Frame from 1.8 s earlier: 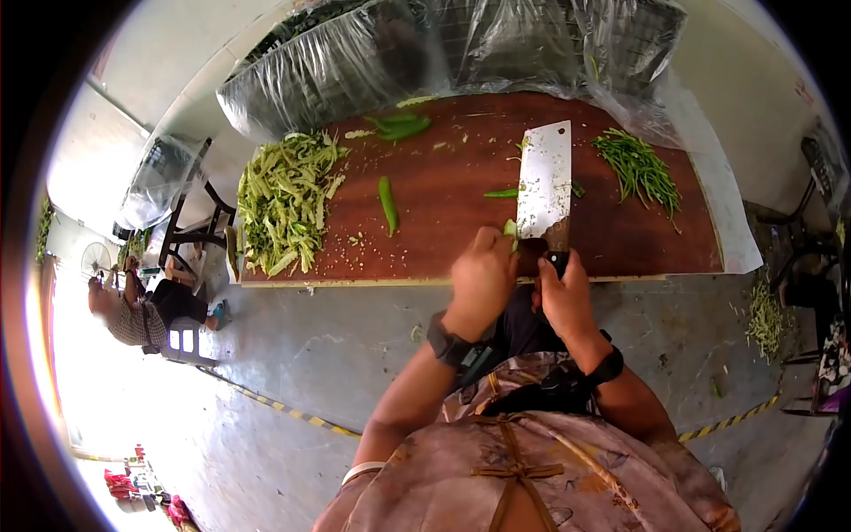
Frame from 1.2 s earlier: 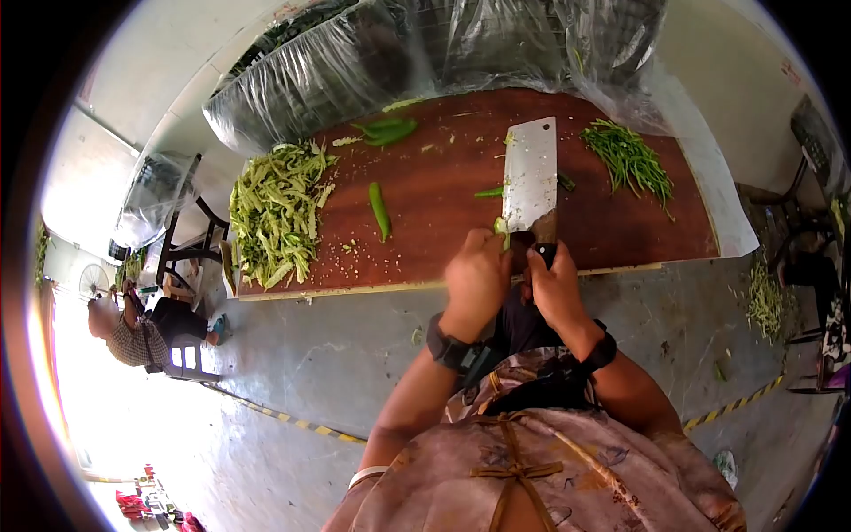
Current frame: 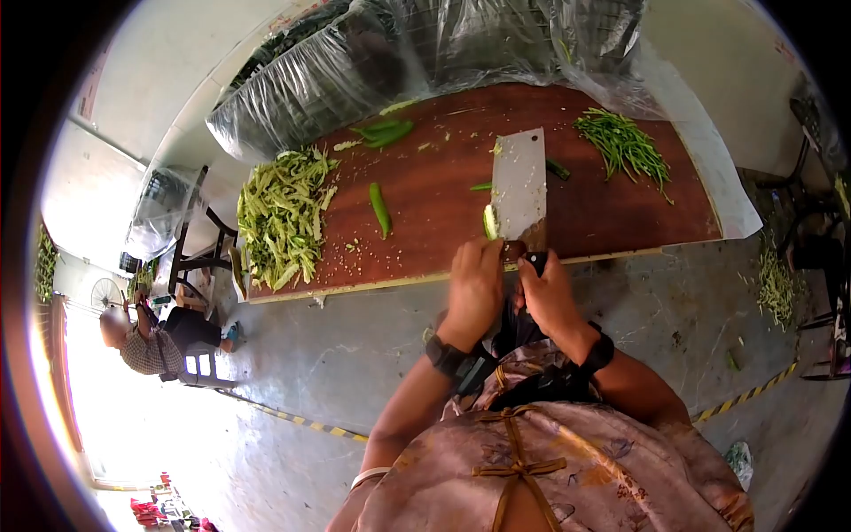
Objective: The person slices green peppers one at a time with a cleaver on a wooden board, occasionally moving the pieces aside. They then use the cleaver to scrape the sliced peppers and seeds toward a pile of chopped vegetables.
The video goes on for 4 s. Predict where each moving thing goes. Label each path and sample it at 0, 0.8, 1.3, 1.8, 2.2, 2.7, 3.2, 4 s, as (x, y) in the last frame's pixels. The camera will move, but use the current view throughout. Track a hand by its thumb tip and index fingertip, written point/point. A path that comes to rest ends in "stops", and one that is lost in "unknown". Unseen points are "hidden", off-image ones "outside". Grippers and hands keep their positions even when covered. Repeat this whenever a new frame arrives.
steel cleaver with black handle: (521, 194) (530, 188) (525, 202) (517, 201) (511, 200) (519, 184) stops
long green pepper: (491, 223) (498, 226) (496, 222) (485, 217) (478, 213) (462, 227) (477, 220) (484, 216)
left hand: (497, 262)/(500, 240) (491, 261)/(490, 253) (497, 259)/(496, 251) (493, 257)/(491, 252) (486, 258)/(483, 251) (444, 230)/(442, 221) (478, 221)/(478, 211) (472, 213)/(475, 210)
right hand: (518, 254)/(524, 255) (524, 245)/(528, 247) (525, 258)/(526, 259) (515, 249)/(518, 254) (514, 243)/(515, 248) (524, 244)/(527, 247) (536, 243)/(538, 243) (527, 243)/(529, 243)

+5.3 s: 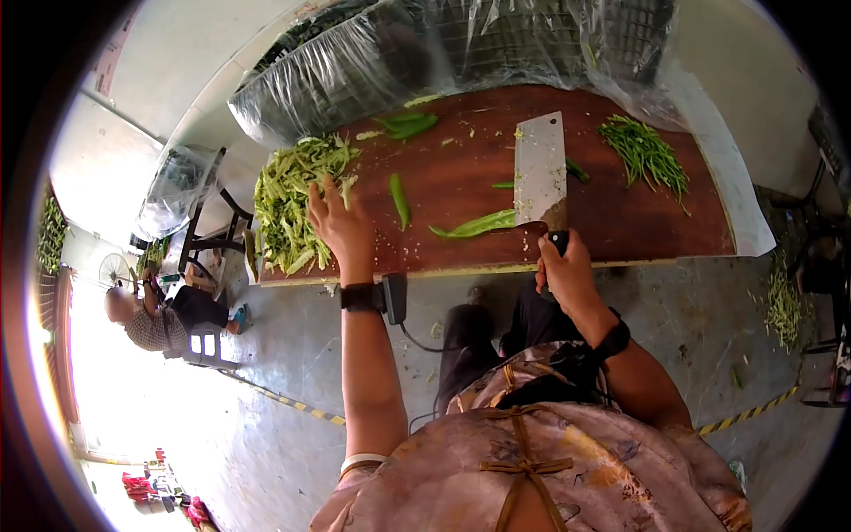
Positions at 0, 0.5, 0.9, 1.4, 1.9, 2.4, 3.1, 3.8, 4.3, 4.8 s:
steel cleaver with black handle: (541, 178) (537, 171) (544, 201) (571, 272) (562, 267) (561, 261) (554, 259) (549, 260) (541, 253) (520, 237)
long green pepper: (479, 225) (496, 219) (474, 219) (477, 220) (477, 219) (475, 217) stops
left hand: (347, 187)/(333, 175) (482, 230)/(488, 214) (475, 234)/(483, 226) (493, 236)/(481, 223) (485, 232)/(482, 220) (483, 233)/(484, 218) (485, 232)/(482, 217) (470, 218)/(463, 192) (471, 223)/(465, 197) (463, 220)/(464, 195)
right hand: (537, 232)/(541, 234) (543, 236)/(548, 237) (588, 256)/(587, 263) (638, 316)/(630, 326) (627, 305)/(619, 317) (626, 307)/(622, 313) (623, 294)/(617, 309) (617, 292)/(611, 308) (603, 287)/(599, 302) (580, 266)/(576, 281)

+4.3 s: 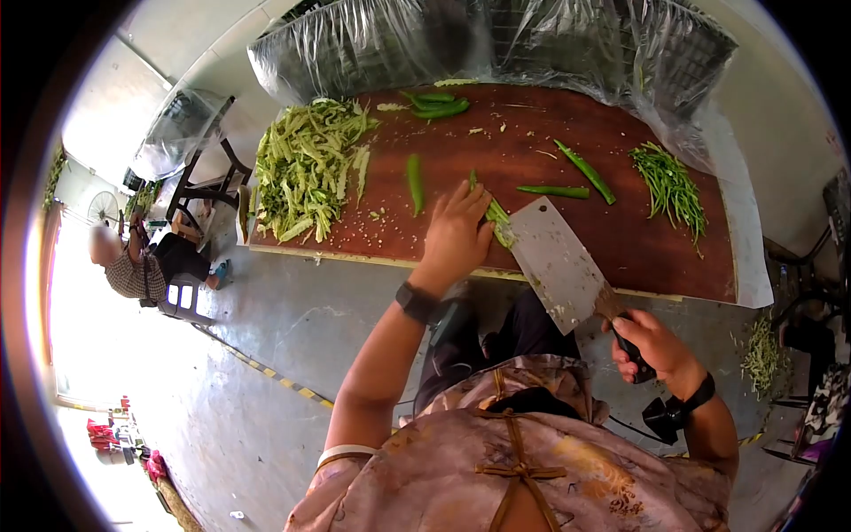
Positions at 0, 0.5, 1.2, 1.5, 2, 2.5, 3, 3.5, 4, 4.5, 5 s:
steel cleaver with black handle: (558, 269) (540, 248) (530, 237) (529, 238) (550, 235) (552, 254) (549, 255) (544, 247) (556, 257) stops
long green pepper: (496, 217) (491, 218) (486, 218) (485, 219) (486, 220) (494, 189) (505, 185) (505, 185) (515, 185) (512, 192) (507, 194)
thin pale pepper sliver: hidden (500, 207) (493, 195) (494, 193) (492, 187) (497, 177) (454, 163) (442, 164) (390, 156) stops
left hand: (489, 222)/(487, 193) (482, 217)/(486, 191) (474, 209)/(477, 178) (472, 211)/(476, 176) (472, 195)/(472, 170) (469, 184)/(465, 181) (447, 164)/(454, 174) (415, 172)/(416, 164) (494, 225)/(494, 215) (513, 241)/(514, 234) (506, 245)/(509, 234)
right hand: (614, 315)/(606, 328) (595, 289)/(587, 303) (580, 279)/(572, 292) (579, 277)/(570, 290) (592, 281)/(583, 291) (602, 312)/(591, 319) (593, 306)/(581, 314) (587, 296)/(577, 305) (600, 307)/(589, 316) (605, 310)/(593, 319) (605, 300)/(592, 310)

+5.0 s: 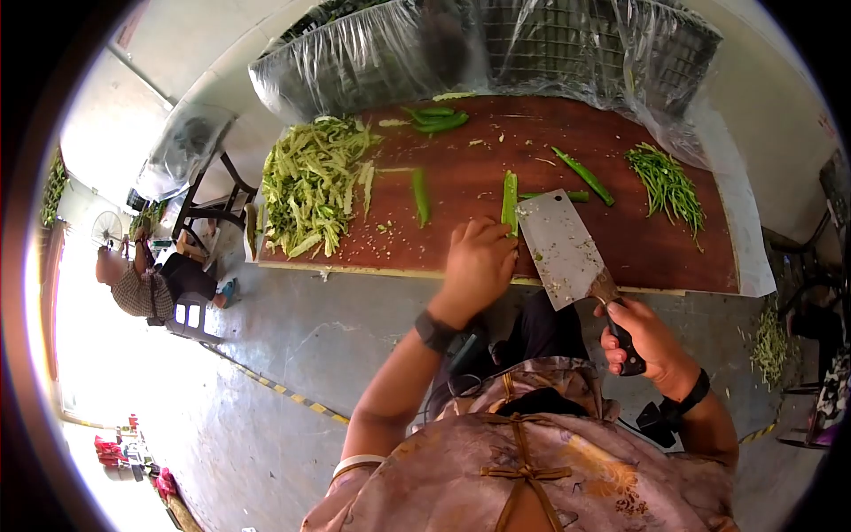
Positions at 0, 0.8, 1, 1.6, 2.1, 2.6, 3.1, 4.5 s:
steel cleaver with black handle: (564, 255) (542, 230) (544, 232) (531, 197) (549, 228) (531, 203) (541, 152) (560, 236)
long green pepper: (509, 202) (497, 199) (498, 199) (494, 199) (495, 200) (495, 207) (496, 202) (601, 180)
long green pepper: (420, 197) (420, 197) (420, 197) (420, 197) (420, 197) (420, 197) (420, 197) (460, 197)
left hand: (511, 251)/(514, 241) (511, 251)/(511, 249) (511, 249)/(509, 250) (507, 245)/(510, 241) (508, 249)/(514, 235) (509, 250)/(515, 236) (515, 250)/(515, 233) (446, 210)/(445, 192)
right hand: (609, 299)/(598, 310) (586, 267)/(577, 281) (588, 269)/(578, 282) (570, 229)/(558, 245) (617, 304)/(609, 257) (573, 262)/(558, 231) (602, 224)/(589, 184) (609, 328)/(614, 288)

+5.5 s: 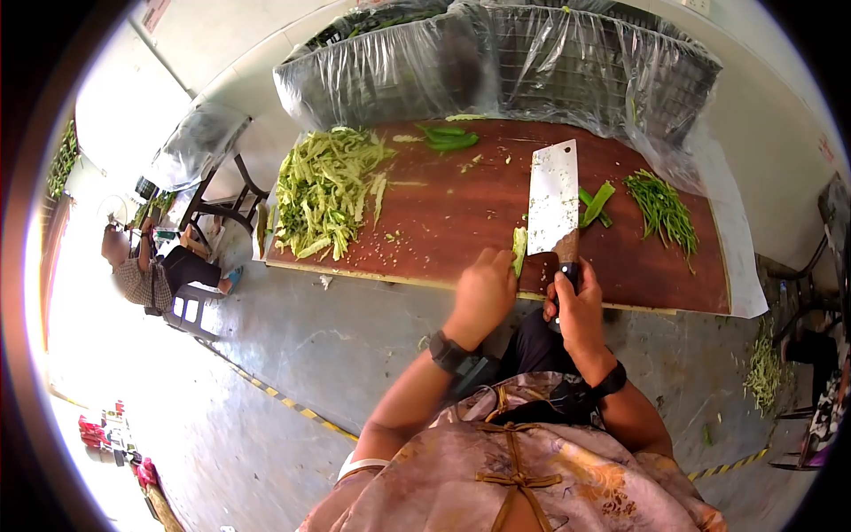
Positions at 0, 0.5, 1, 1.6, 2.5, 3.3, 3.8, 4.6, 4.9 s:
steel cleaver with black handle: (555, 206) (557, 220) (546, 209) (536, 197) (492, 177) (539, 194) (541, 207) (537, 206) (534, 204)
left hand: (509, 267)/(511, 257) (521, 265)/(517, 255) (516, 265)/(511, 240) (513, 266)/(509, 244) (512, 266)/(511, 244) (489, 262)/(507, 247) (505, 260)/(508, 250) (511, 260)/(510, 242) (511, 259)/(510, 242)
right hand: (556, 270)/(558, 253) (553, 289)/(558, 270) (545, 277)/(551, 258) (540, 269)/(548, 244) (516, 227)/(520, 207) (562, 269)/(563, 240) (569, 286)/(570, 254) (566, 276)/(568, 249) (564, 272)/(564, 243)

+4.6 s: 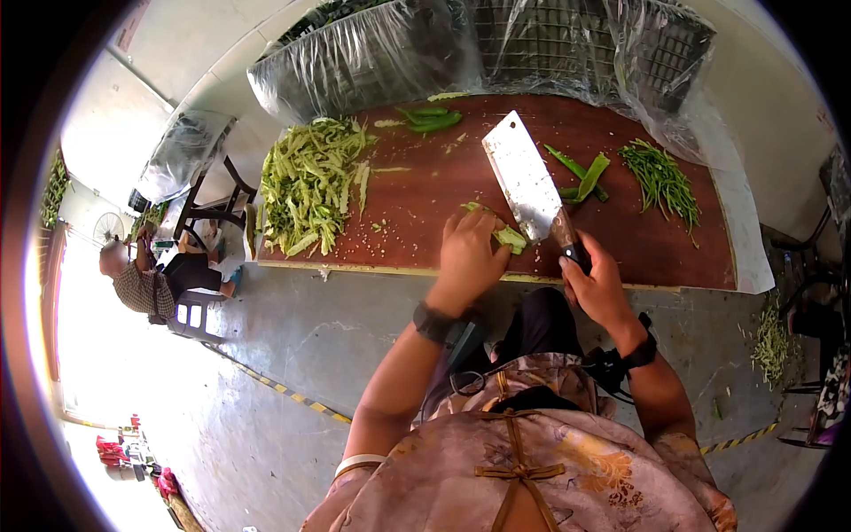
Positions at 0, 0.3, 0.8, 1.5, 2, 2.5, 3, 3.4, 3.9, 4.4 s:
steel cleaver with black handle: (525, 184) (522, 181) (528, 189) (531, 198) (507, 178) (496, 174) (531, 175) (513, 240) (520, 256) (499, 241)
long green pepper: (503, 231) (502, 231) (501, 233) (501, 233) (499, 231) (497, 233) (498, 228) (452, 214) (451, 214) (433, 214)
left hand: (502, 242)/(499, 223) (502, 241)/(499, 223) (502, 242)/(502, 222) (499, 244)/(499, 223) (500, 247)/(484, 202) (499, 245)/(474, 190) (468, 230)/(460, 211) (454, 237)/(453, 234) (464, 257)/(460, 243) (461, 255)/(458, 238)
right hand: (561, 257)/(562, 227) (558, 253)/(557, 220) (561, 253)/(555, 232) (563, 258)/(557, 243) (536, 241)/(532, 224) (517, 224)/(517, 218) (560, 251)/(555, 221) (574, 310)/(561, 271) (576, 337)/(549, 301) (554, 325)/(527, 287)

